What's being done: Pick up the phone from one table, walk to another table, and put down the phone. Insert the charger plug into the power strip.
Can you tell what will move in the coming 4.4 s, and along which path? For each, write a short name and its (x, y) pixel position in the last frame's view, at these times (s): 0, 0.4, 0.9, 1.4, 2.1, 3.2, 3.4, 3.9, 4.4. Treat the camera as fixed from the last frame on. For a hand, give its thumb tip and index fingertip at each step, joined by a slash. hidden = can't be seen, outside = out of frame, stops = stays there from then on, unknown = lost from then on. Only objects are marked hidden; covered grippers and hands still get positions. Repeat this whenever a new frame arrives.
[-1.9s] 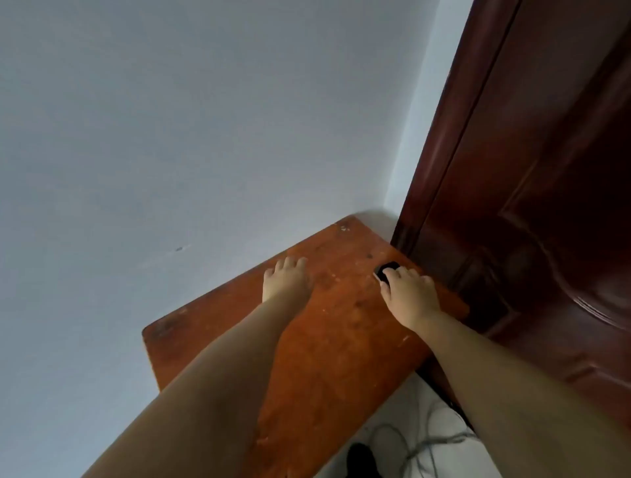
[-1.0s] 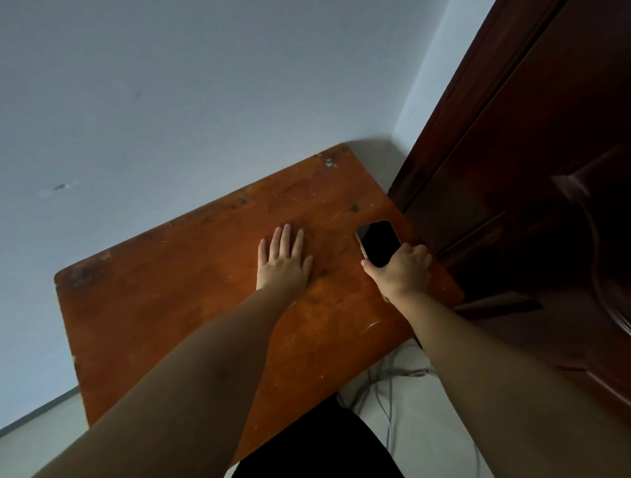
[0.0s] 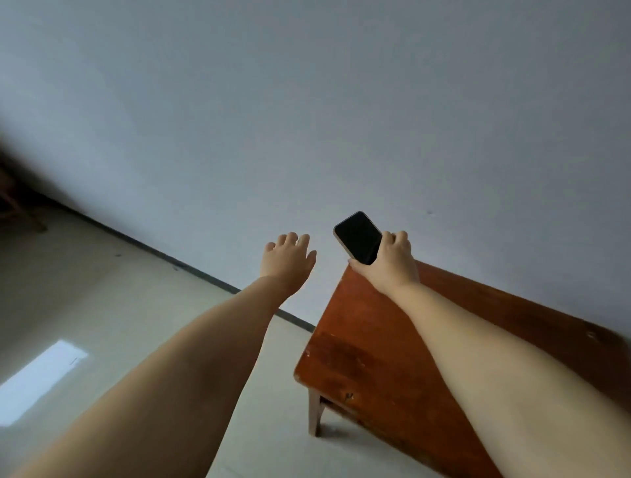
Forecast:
black smartphone: (364, 243) (156, 256) outside outside outside outside outside outside hidden
left hand: (312, 249)/(304, 238) (75, 281)/(72, 271) outside outside outside outside outside outside outside
right hand: (350, 257)/(381, 241) (141, 276)/(185, 251) outside/(14, 219) outside outside outside outside outside outside

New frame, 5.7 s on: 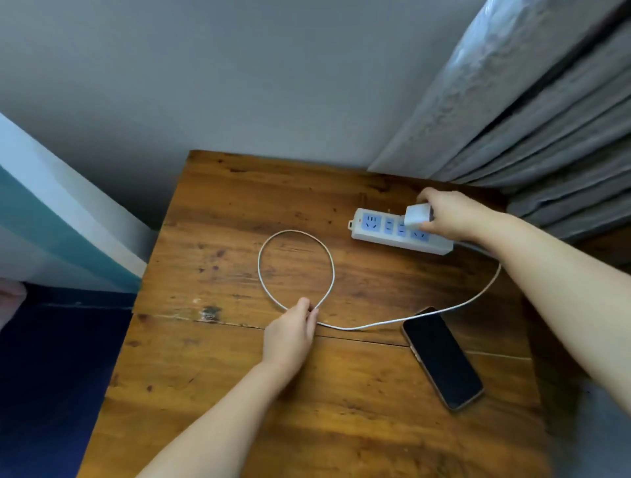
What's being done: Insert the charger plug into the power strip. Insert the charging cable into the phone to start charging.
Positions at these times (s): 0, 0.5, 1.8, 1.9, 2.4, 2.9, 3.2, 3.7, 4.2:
black smartphone: (443, 359) (443, 359) (443, 359) (443, 359) (446, 355) (381, 293) (334, 274) (331, 279) (330, 293)
white charging cable: (340, 306) (344, 309) (482, 326) (486, 331) (484, 327) (483, 327) (450, 322) (443, 337) (436, 348)
left hand: (316, 305)/(309, 307) (323, 310)/(317, 312) (387, 336)/(390, 334) (396, 333)/(401, 326) (429, 333)/(423, 329) (352, 286)/(354, 277) (305, 268)/(305, 262) (298, 266)/(302, 255) (291, 264)/(308, 261)
right hand: (417, 228)/(419, 202) (413, 229)/(412, 212) (452, 351)/(439, 348) (462, 354)/(448, 354) (463, 340)/(450, 348) (445, 322)/(431, 342) (391, 319)/(373, 320) (378, 324)/(369, 349) (373, 300)/(347, 302)

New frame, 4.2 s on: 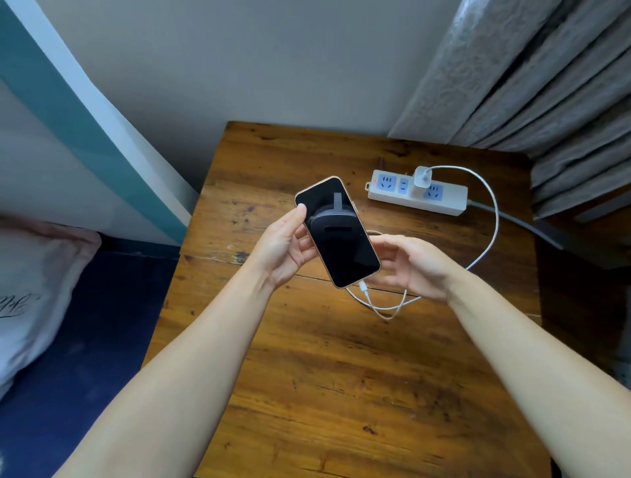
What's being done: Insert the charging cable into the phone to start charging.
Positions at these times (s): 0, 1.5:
black smartphone: (338, 232) (256, 251)
white charging cable: (434, 286) (381, 290)
left hand: (306, 207)/(321, 206) (222, 230)/(239, 231)
right hand: (377, 240)/(354, 242) (279, 246)/(267, 247)

